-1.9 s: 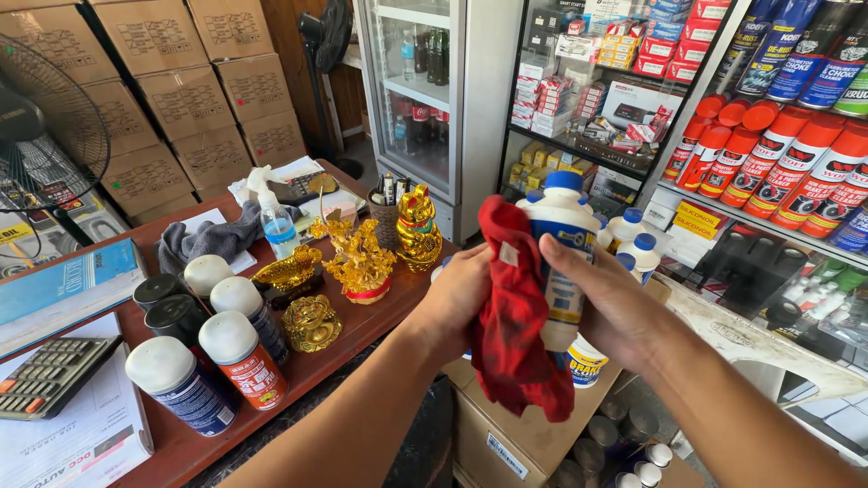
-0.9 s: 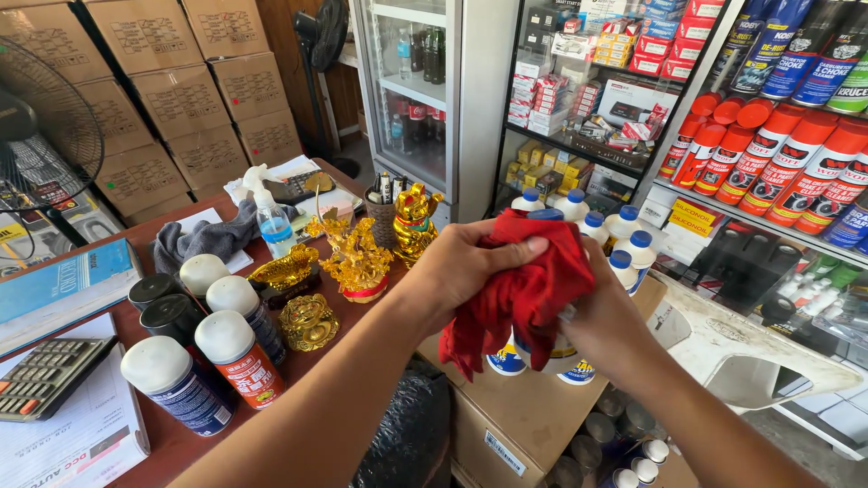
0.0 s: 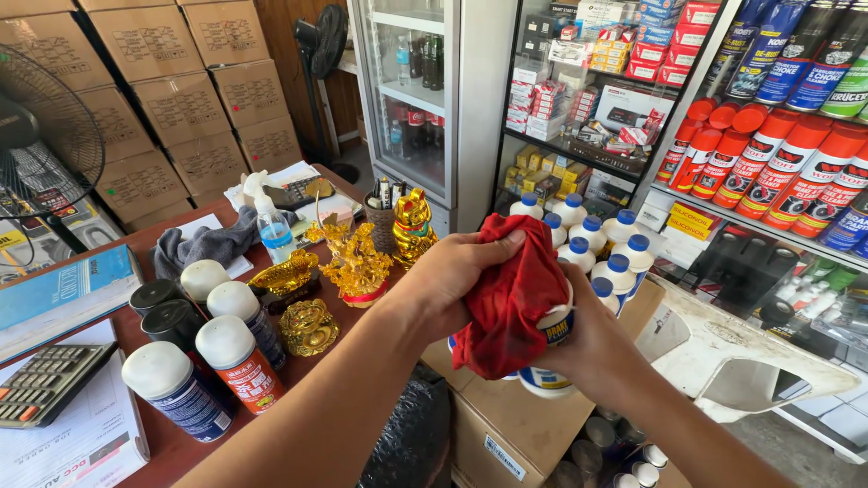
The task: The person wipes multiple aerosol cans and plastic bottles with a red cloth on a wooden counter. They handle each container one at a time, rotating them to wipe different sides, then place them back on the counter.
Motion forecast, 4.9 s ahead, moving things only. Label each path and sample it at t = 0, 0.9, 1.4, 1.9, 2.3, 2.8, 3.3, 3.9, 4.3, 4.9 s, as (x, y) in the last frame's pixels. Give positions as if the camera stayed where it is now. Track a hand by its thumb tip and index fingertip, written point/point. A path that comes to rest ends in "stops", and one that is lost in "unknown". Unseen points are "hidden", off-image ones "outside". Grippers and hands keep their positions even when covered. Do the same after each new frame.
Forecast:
red cloth: (513, 298) (476, 289) (488, 319) (515, 341) (487, 334) (529, 303) (525, 314) (495, 331) (525, 339) (505, 339)
white brake fluid bottle with blue cap: (549, 323) (551, 305) (536, 296) (557, 270) (555, 273) (571, 253) (585, 266) (565, 268) (561, 264) (545, 272)
left hand: (518, 232)/(533, 242) (413, 215)/(498, 228) (500, 251)/(526, 264) (491, 300)/(514, 292) (477, 280)/(486, 270) (530, 278)/(493, 255) (508, 242)/(510, 251) (493, 246)/(514, 263) (500, 256)/(521, 261) (498, 251)/(534, 263)
right hand: (511, 355)/(539, 263) (535, 292)/(534, 260) (529, 277)/(527, 250) (527, 264)/(566, 231) (563, 274)/(556, 234) (598, 226)/(583, 230) (586, 250)/(572, 253) (579, 259)/(568, 237) (536, 292)/(567, 230) (516, 309)/(547, 242)

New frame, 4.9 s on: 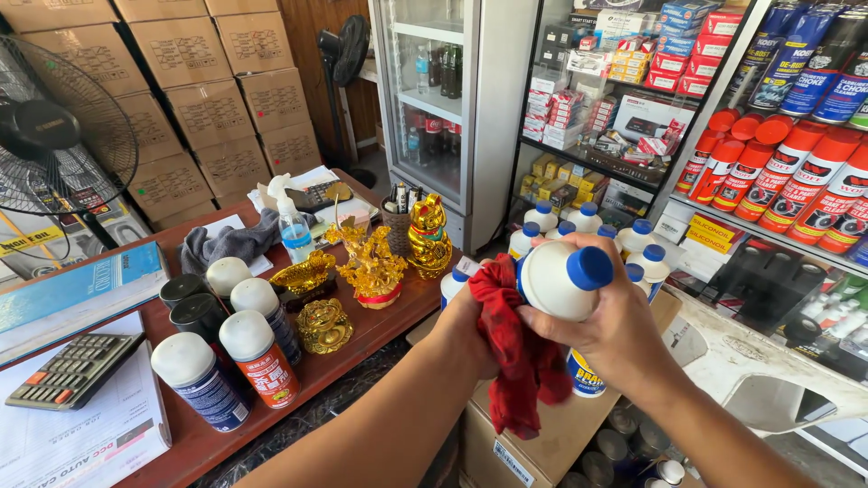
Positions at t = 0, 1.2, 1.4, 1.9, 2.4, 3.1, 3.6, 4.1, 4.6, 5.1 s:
red cloth: (515, 346) (489, 332) (485, 330) (486, 322) (457, 330) outside (2, 463) (129, 418) (130, 309) (416, 344)
white brake fluid bottle with blue cap: (556, 279) (528, 287) (522, 290) (527, 306) (495, 329) (213, 402) (122, 382) (138, 376) (152, 370) (152, 370)
left hand: (511, 258)/(546, 271) (489, 237)/(495, 246) (471, 240)/(471, 248) (526, 257)/(508, 256) (488, 275)/(483, 267) outside/(99, 296) (61, 362)/(57, 351) (157, 344)/(147, 342) (151, 197)/(148, 240) (395, 290)/(389, 300)
right hand: (527, 315)/(559, 250) (502, 299)/(511, 264) (495, 300)/(506, 263) (496, 332)/(519, 255) (455, 346)/(477, 265) (133, 427)/(196, 344) (81, 425)/(112, 323) (171, 373)/(174, 343) (117, 362)/(148, 303) (506, 279)/(497, 275)

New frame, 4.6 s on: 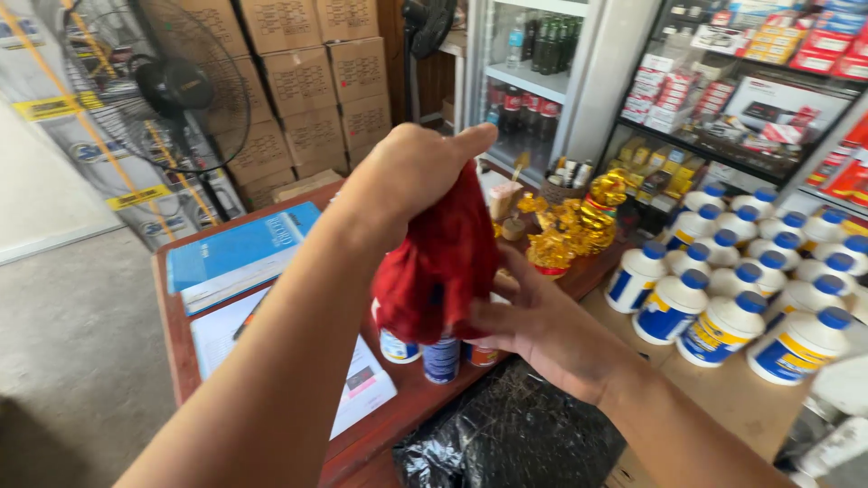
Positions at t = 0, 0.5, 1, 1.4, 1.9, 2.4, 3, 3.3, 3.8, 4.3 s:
red cloth: (437, 258) (698, 307) (802, 303) (806, 316) (836, 335) (814, 353) outside (855, 274) (815, 294) (818, 238)
white brake fluid bottle with blue cap: (799, 347) (799, 347) (799, 347) hidden hidden hidden hidden hidden (820, 286) (815, 288)
left hand: (478, 149)/(446, 193) (716, 250)/(669, 263) (816, 221)/(793, 230) (738, 296)/(740, 330) (827, 278)/(816, 260) (815, 328)/(804, 305) outside (786, 183)/(801, 178) outside/(840, 219) outside/(843, 254)
right hand: (477, 303)/(465, 252) (797, 247)/(772, 244) outside/(828, 269) outside/(820, 282) (863, 367)/(831, 360) outside/(860, 359) outside/(849, 296) outside/(836, 274) (804, 305)/(811, 269) (783, 310)/(826, 281)

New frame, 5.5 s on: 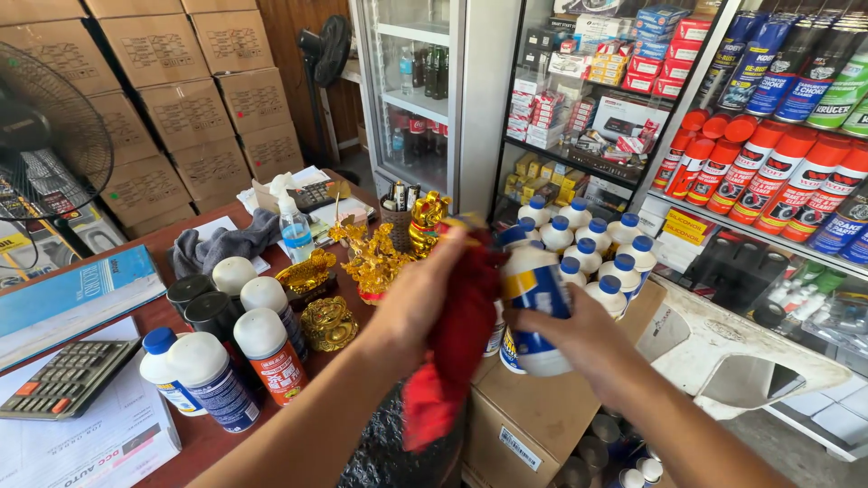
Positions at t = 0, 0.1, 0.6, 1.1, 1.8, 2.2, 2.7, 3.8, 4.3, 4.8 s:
red cloth: (454, 332) (490, 330) (462, 336) (462, 347) (452, 373) (451, 372) (473, 366) (472, 355) (457, 381) (345, 426)
white brake fluid bottle with blue cap: (534, 304) (538, 299) (519, 322) (517, 297) (503, 324) (502, 317) (514, 304) (517, 249) (456, 248) (346, 289)
left hand: (449, 235)/(486, 262) (477, 228)/(511, 252) (497, 228)/(518, 255) (491, 215)/(477, 260) (488, 218)/(472, 215) (488, 209)/(463, 217) (479, 209)/(466, 214) (469, 224)/(498, 245) (436, 270)/(463, 274) (338, 329)/(370, 338)
right hand: (517, 312)/(531, 297) (514, 313)/(524, 293) (514, 307)/(496, 316) (487, 312)/(520, 293) (476, 333)/(511, 322) (467, 333)/(515, 289) (496, 297)/(502, 295) (503, 249)/(496, 238) (421, 279)/(462, 232) (310, 329)/(365, 264)

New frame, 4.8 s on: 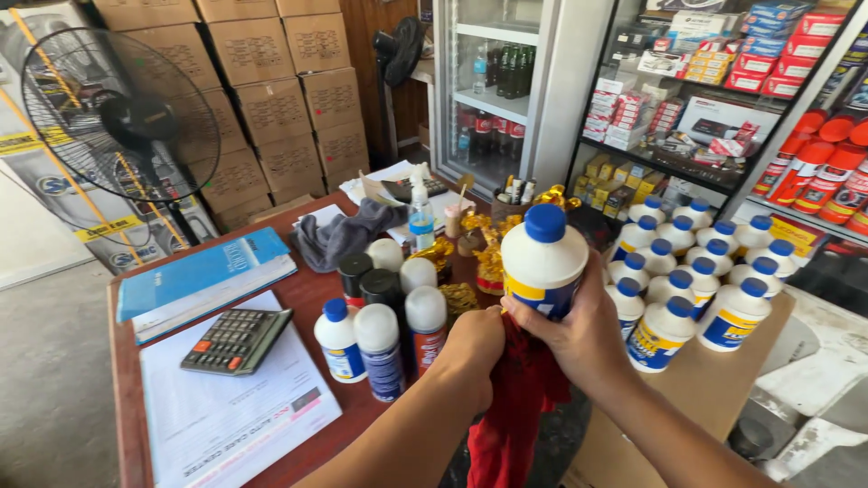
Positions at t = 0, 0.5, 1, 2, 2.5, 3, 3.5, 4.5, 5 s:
red cloth: (515, 400) (451, 367) (416, 373) (372, 382) (315, 351) (333, 353) (324, 328) (585, 305) (663, 305)
white brake fluid bottle with blue cap: (542, 268) (514, 293) (486, 342) (438, 283) (292, 231) hidden hidden (334, 297) (334, 297)
left hand: (505, 309)/(532, 319) (455, 235)/(475, 254) (446, 270)/(441, 261) (404, 242)/(384, 259) (299, 215)/(270, 225) (328, 259)/(297, 265) (334, 245)/(319, 248) (592, 248)/(583, 249) (677, 215)/(661, 216)
right hand: (510, 303)/(557, 246) (508, 314)/(500, 286) (452, 379)/(455, 323) (422, 318)/(435, 238) (382, 276)/(383, 196) (380, 322)/(379, 250) (388, 313)/(393, 262) (718, 337)/(718, 320) (638, 354)/(664, 315)

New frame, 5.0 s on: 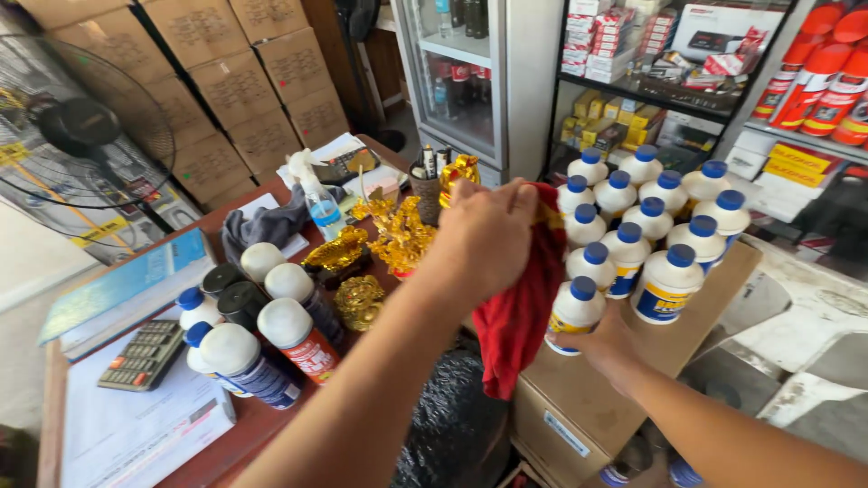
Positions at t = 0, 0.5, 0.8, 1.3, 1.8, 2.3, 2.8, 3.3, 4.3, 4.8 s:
red cloth: (521, 298) (595, 312) (575, 334) (587, 277) (474, 242) (483, 301) (484, 338) (488, 288) (543, 253) (508, 280)
white brake fluid bottle with blue cap: (574, 316) (613, 285) (606, 286) (589, 291) (557, 298) (583, 294) (580, 295) (611, 264) (672, 268) (660, 288)
left hand: (527, 192)/(527, 190) (608, 239)/(600, 195) (611, 206)/(587, 186) (614, 184)/(584, 129) (472, 145)/(519, 148) (535, 162)/(566, 205) (555, 203)/(517, 235) (532, 155)/(547, 194) (546, 146)/(568, 174) (552, 119)/(539, 144)
right hand: (552, 335)/(590, 287) (589, 293)/(583, 274) (569, 319)/(573, 274) (629, 225)/(597, 213) (582, 270)/(527, 264) (619, 207)/(528, 243) (546, 288)/(592, 272) (622, 228)/(587, 242) (694, 216)/(629, 239) (611, 273)/(703, 238)

